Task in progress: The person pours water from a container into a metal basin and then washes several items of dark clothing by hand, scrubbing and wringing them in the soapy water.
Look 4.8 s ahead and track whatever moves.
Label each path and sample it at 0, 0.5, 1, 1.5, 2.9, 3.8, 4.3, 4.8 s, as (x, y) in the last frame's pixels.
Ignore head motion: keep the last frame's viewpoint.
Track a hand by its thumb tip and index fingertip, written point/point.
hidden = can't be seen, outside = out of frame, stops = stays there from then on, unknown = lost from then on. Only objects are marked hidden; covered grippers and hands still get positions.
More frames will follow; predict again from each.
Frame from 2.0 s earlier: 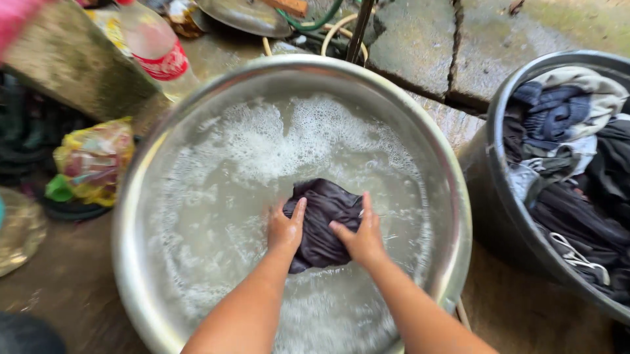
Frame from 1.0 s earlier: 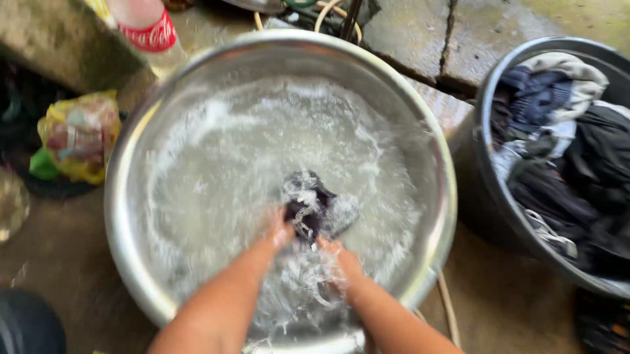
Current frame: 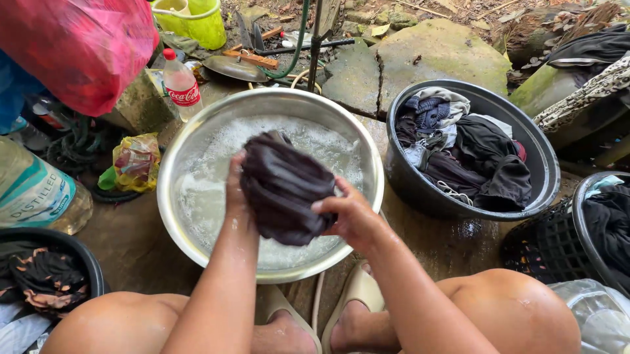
dark charcoal garment: (285, 189) (313, 209) (287, 195) outside hidden hidden hidden hidden
black garment with white print: (507, 184) (507, 184) (507, 184) (507, 184) (507, 184) (462, 138) (323, 181) (320, 186)
dark purple shorts with ribbed waistband: (453, 174) (453, 174) (453, 174) (453, 174) (453, 174) (446, 187) (442, 193) (290, 150)
left hand: (239, 156)/(259, 151) (304, 179)/(320, 185) (282, 161)/(294, 170) outside (375, 212)/(358, 201) (325, 142)/(323, 154) (315, 155)/(294, 158) (293, 137)/(294, 140)
right hand: (320, 207)/(312, 182) (329, 185)/(331, 193) (302, 179)/(311, 181) (229, 203)/(236, 176) (415, 201)/(422, 198) (474, 134)/(491, 109) (446, 192)/(461, 178) (425, 179)/(431, 165)

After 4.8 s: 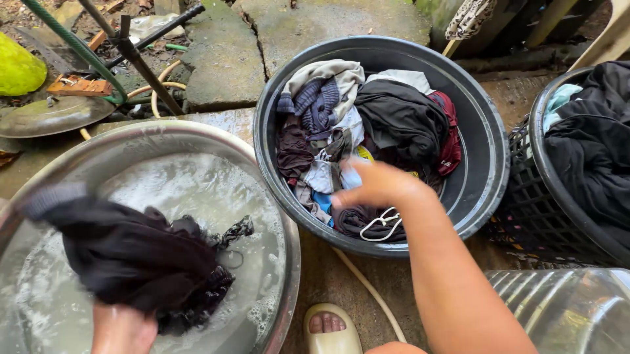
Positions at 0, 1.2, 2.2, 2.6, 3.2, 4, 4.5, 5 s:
dark purple shorts with ribbed waistband: (133, 256) (52, 273) stops
black garment with white panel: (402, 118) (359, 107) (198, 239) (207, 239) (218, 239) stops
grey shorts with blue waistband: (322, 96) (322, 96) (329, 102) (115, 197) (146, 249) (141, 241) stops
maroon patterned shorts: (292, 149) (292, 149) (292, 149) (292, 149) (309, 153) outside (201, 299) (192, 296)
left hand: (116, 248)/(138, 231) (131, 201)/(155, 197) (247, 302)/(226, 258) (47, 273)/(90, 261) (211, 319)/(185, 279) outside/(180, 321) (244, 339)/(220, 294) (250, 315)/(227, 290)
right hand: (330, 210)/(337, 172) (355, 125)/(368, 107) (331, 127)/(337, 118) (158, 253)/(151, 212) (303, 156)/(310, 138) (235, 216)/(201, 195) (234, 304)/(243, 254) (249, 277)/(254, 256)

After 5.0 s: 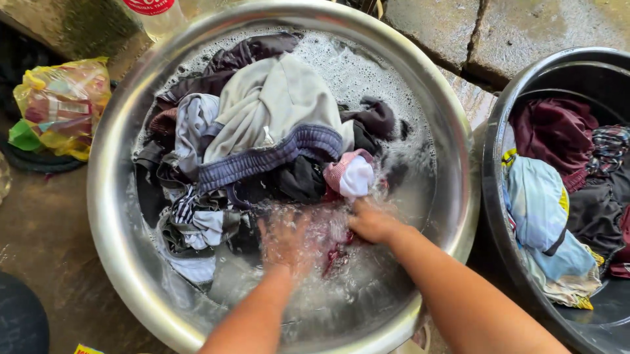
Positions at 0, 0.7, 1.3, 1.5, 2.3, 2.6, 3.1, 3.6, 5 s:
maroon patterned shorts: (335, 211) (327, 247) outside outside outside outside outside outside outside
small black cloth: hidden (331, 280) (284, 269) (301, 259) (283, 241) (305, 233) (248, 245) outside hidden
left hand: (321, 248)/(311, 212) (292, 254)/(305, 228) (272, 232)/(293, 233) (276, 261)/(271, 243) (267, 190)/(303, 199) (299, 195)/(323, 200) (243, 189)/(266, 193) outside (303, 222)/(319, 229)
right hand: (343, 218)/(349, 201) (342, 293)/(339, 261) (271, 255)/(283, 253) (311, 261)/(318, 245) (261, 276)/(276, 260) (256, 256)/(279, 254) (199, 246)/(225, 207) (228, 258)/(245, 222) (393, 213)/(407, 195)

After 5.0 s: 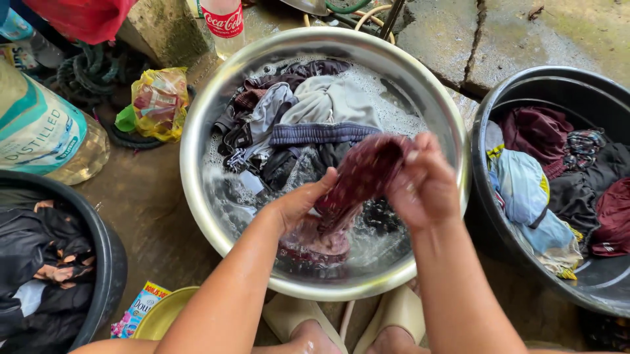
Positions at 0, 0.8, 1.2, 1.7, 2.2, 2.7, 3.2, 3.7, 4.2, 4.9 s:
maroon patterned shorts: (346, 192) (378, 174) (340, 199) (347, 209) (343, 207) (330, 218) (308, 238) (434, 348) hidden hidden
left hand: (339, 181)/(347, 197) (307, 145)/(285, 142) (317, 231)/(301, 204) (306, 236)/(305, 221) (296, 191)/(287, 184) (302, 238)/(299, 212) (249, 212)/(264, 193) (238, 45)/(242, 55) (482, 52)/(461, 37) (396, 53)/(406, 26)
right hand: (413, 157)/(423, 143) (500, 156)/(490, 145) (336, 229)/(356, 193) (336, 256)/(340, 240) (424, 169)/(416, 180) (331, 245)/(336, 227) (367, 249)/(361, 231) (576, 76)/(568, 49) (483, 96)/(504, 24) (582, 60)/(627, 8)

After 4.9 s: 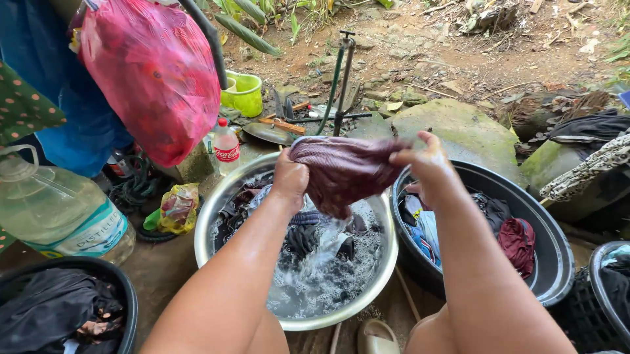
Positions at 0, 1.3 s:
maroon patterned shorts: (343, 170) (321, 161)
left hand: (316, 161)/(319, 150) (285, 135)/(324, 135)
right hand: (390, 155)/(406, 134) (315, 182)/(338, 146)

